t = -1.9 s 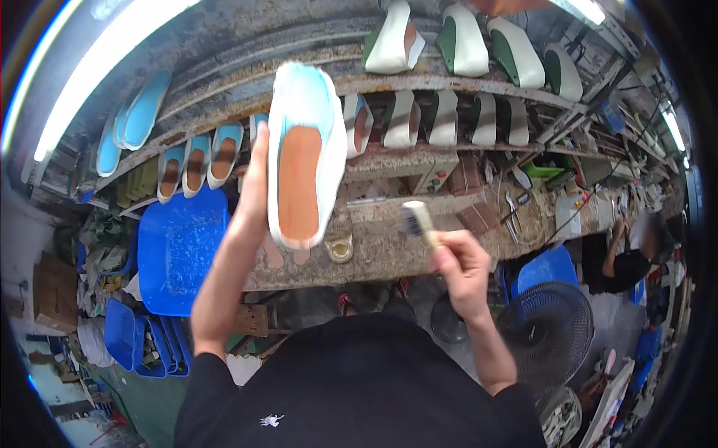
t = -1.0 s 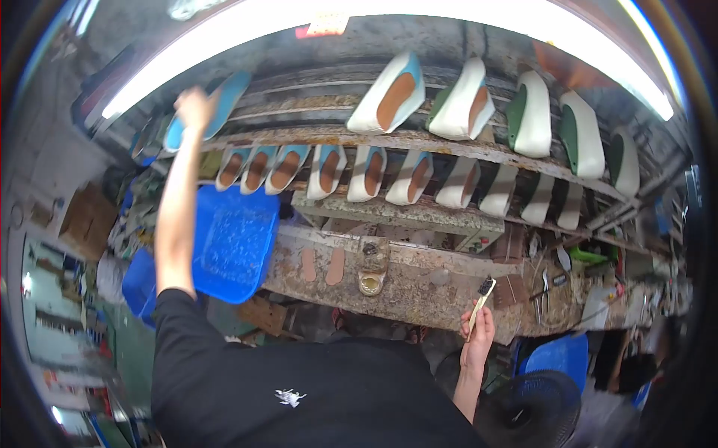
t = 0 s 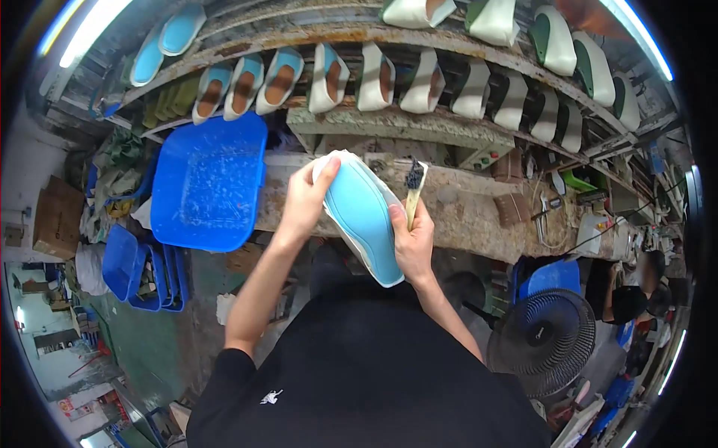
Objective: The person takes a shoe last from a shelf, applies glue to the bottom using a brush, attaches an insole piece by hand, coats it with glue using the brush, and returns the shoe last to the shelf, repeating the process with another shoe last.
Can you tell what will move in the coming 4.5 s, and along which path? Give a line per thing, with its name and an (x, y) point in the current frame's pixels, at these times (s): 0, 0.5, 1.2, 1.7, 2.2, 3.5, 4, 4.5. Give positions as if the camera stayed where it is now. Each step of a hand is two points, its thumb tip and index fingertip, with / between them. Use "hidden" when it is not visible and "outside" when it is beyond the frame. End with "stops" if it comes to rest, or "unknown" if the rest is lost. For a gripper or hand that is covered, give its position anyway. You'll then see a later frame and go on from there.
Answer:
white shoe last with light blue bottom: (362, 217) (391, 225) (391, 251) (350, 244) (296, 260) (299, 261) (353, 236) (362, 222)
cream-handled glue brush: (414, 193) (448, 212) (427, 167) (407, 222) (385, 210) (378, 233) (413, 194) (371, 229)
left hand: (341, 164)/(345, 163) (363, 231)/(365, 240) (360, 252)/(392, 236) (319, 249)/(347, 232) (262, 265)/(281, 248) (268, 268)/(285, 256) (318, 232)/(351, 219) (314, 227)/(359, 210)
right hand: (393, 205)/(393, 212) (430, 216)/(420, 222) (410, 176)/(409, 190) (414, 219)/(398, 230) (390, 215)/(394, 210) (380, 228)/(379, 236) (428, 198)/(414, 192) (398, 239)/(374, 224)

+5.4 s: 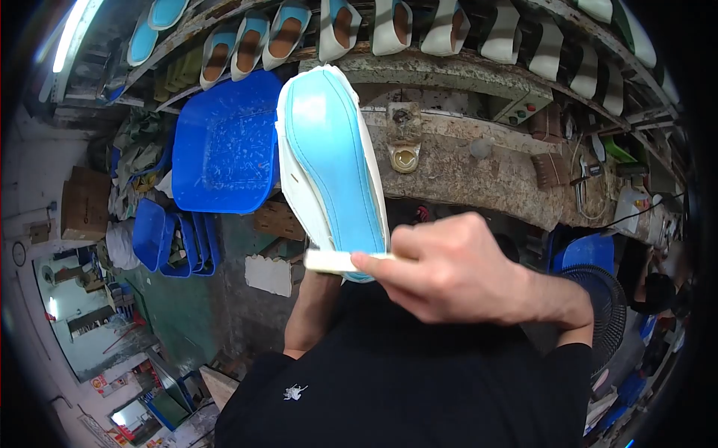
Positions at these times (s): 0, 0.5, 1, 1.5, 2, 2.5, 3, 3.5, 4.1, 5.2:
white shoe last with light blue bottom: (333, 171) (327, 160) (320, 143) (316, 147) (328, 148) (341, 167) (353, 171) (349, 180) (343, 185) (313, 195)
cream-handled glue brush: (357, 262) (361, 248) (370, 225) (394, 189) (397, 192) (386, 170) (396, 135) (384, 202) (391, 116) (407, 165)
left hand: (302, 180)/(353, 160) (288, 170)/(335, 148) (257, 151)/(311, 116) (263, 142)/(309, 123) (279, 146)/(321, 130) (290, 162)/(345, 144) (312, 162)/(355, 151) (306, 174)/(349, 156) (300, 187)/(342, 169) (275, 195)/(306, 184)
right hand: (391, 274)/(359, 253) (396, 256)/(369, 242) (396, 241)/(373, 221) (407, 205)/(397, 186) (412, 202)/(403, 191) (405, 181)/(394, 168) (409, 144)/(404, 131) (411, 210)/(397, 201) (407, 132)/(399, 120) (413, 170)/(409, 170)

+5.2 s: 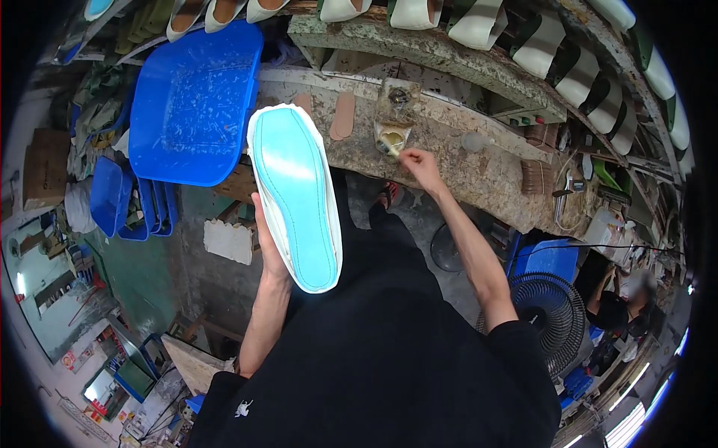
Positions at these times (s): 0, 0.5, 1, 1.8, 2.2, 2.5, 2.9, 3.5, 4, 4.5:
white shoe last with light blue bottom: (296, 196) (317, 200) (357, 195) (360, 196) (358, 204) (362, 213) (349, 200) (330, 188) (345, 185) (366, 230)
cream-handled glue brush: (396, 151) (419, 170) (506, 164) (410, 243) (440, 90) (424, 91) (425, 107) (442, 115) (408, 94) (438, 122)
left hand: (250, 199)/(286, 177) (272, 200)/(309, 180) (314, 182)/(359, 173) (297, 195)/(360, 183) (290, 206)/(351, 193) (289, 220)/(350, 186) (278, 210)/(342, 183) (255, 215)/(331, 169) (288, 218)/(329, 160) (295, 215)/(355, 213)
right hand: (402, 157)/(397, 156) (424, 169)/(418, 169) (517, 170)/(505, 163) (449, 235)/(432, 217) (466, 120)/(452, 97) (457, 114)/(436, 91) (457, 140)/(444, 108) (457, 145)/(449, 108) (426, 137)/(423, 109) (471, 144)/(448, 122)

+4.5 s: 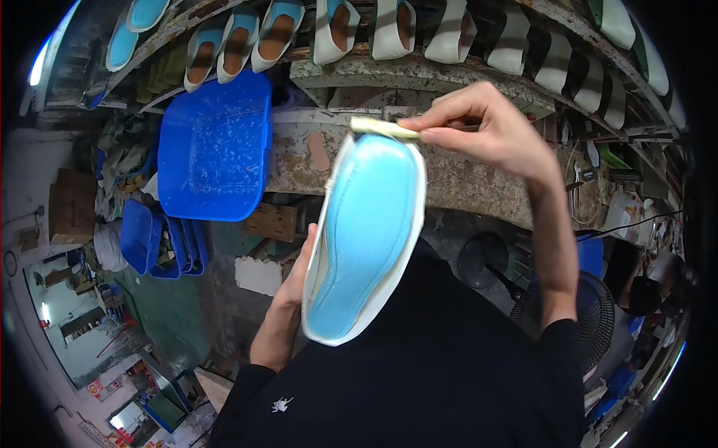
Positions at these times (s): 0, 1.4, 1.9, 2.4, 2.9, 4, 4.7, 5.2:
white shoe last with light blue bottom: (366, 233) (376, 270) (373, 250) (307, 227) (254, 176) (277, 214) (352, 193) (345, 181)
cream-handled glue brush: (395, 131) (383, 211) (347, 142) (410, 171) (422, 178) stops
brown insole piece: (353, 148) (353, 148) (353, 148) (353, 148) (331, 137) (304, 143) (288, 277) (299, 242)
left hand: (304, 224)/(357, 221) (327, 230)/(369, 241) (330, 228)/(377, 243) (293, 230)/(317, 225) (216, 180)/(249, 171) (244, 210)/(274, 194) (301, 180)/(357, 151) (291, 180)/(352, 150)
right hand: (426, 142)/(407, 130) (424, 201)/(400, 196) (366, 147)/(354, 138) (415, 174)/(417, 167) (341, 139)/(351, 131) (346, 117)/(339, 102) (347, 227)/(343, 197) (360, 259)/(339, 196)

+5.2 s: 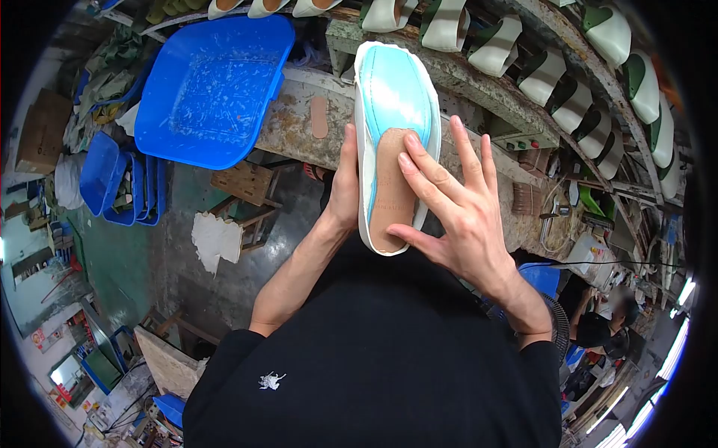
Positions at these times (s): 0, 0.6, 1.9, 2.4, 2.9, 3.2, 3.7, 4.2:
white shoe last with light blue bottom: (395, 146) (378, 139) (332, 150) (373, 137) (365, 120) (346, 115) (345, 118) (334, 130)
cream-handled glue brush: (415, 171) (415, 171) (399, 171) (436, 147) (393, 188) (394, 204) (390, 154) (379, 216)
brown insole piece: (394, 190) (387, 163) (351, 160) (389, 148) (381, 131) (351, 129) (337, 138) (319, 152)
left hand: (341, 127)/(407, 118) (333, 120)/(385, 121) (296, 138)/(334, 136) (330, 111)/(376, 117) (314, 91)/(376, 95) (293, 91)/(352, 91) (286, 94)/(349, 93) (278, 103)/(338, 100)
right hand: (398, 230)/(403, 157) (411, 192)/(418, 142) (408, 174)/(408, 173) (464, 151)/(455, 120) (433, 192)/(411, 172) (431, 202)/(405, 182) (423, 167)/(396, 145) (409, 219)/(390, 210)

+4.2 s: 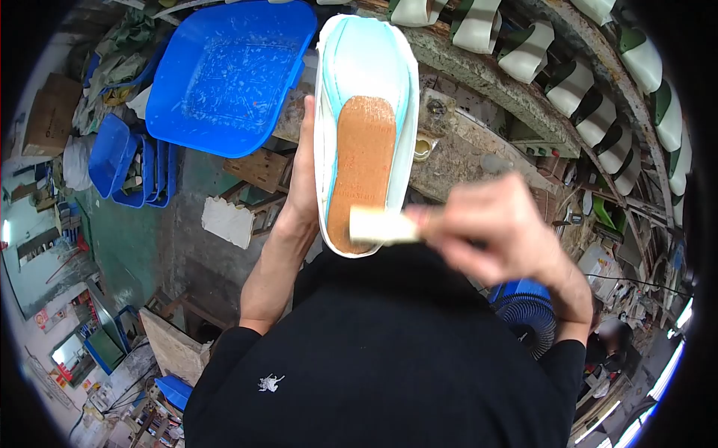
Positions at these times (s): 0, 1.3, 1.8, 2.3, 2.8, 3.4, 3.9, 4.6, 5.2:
white shoe last with light blue bottom: (366, 134) (366, 122) (364, 120) (366, 169) (360, 169) (371, 223) (356, 188) (351, 191) (291, 142)
cream-handled glue brush: (405, 225) (433, 119) (422, 97) (440, 74) (432, 71) (436, 137) (466, 119) (487, 111) (480, 143)
brown insole piece: (361, 174) (384, 175) (381, 175) (343, 231) (336, 225) (307, 258) (320, 235) (312, 249) (277, 225)
left hand: (306, 102)/(370, 100) (317, 132)/(363, 108) (307, 130)/(366, 113) (307, 144)/(360, 142) (305, 150)/(355, 149) (294, 155)/(343, 154) (289, 153)/(339, 150) (276, 157)/(326, 149) (259, 131)/(311, 123)
right hand: (441, 239)/(423, 230) (448, 154)/(448, 126) (442, 131)/(435, 103) (477, 88)/(449, 69) (470, 84)/(444, 70) (470, 134)/(433, 125) (502, 131)/(482, 119) (501, 141)/(494, 118) (487, 161)/(485, 143)

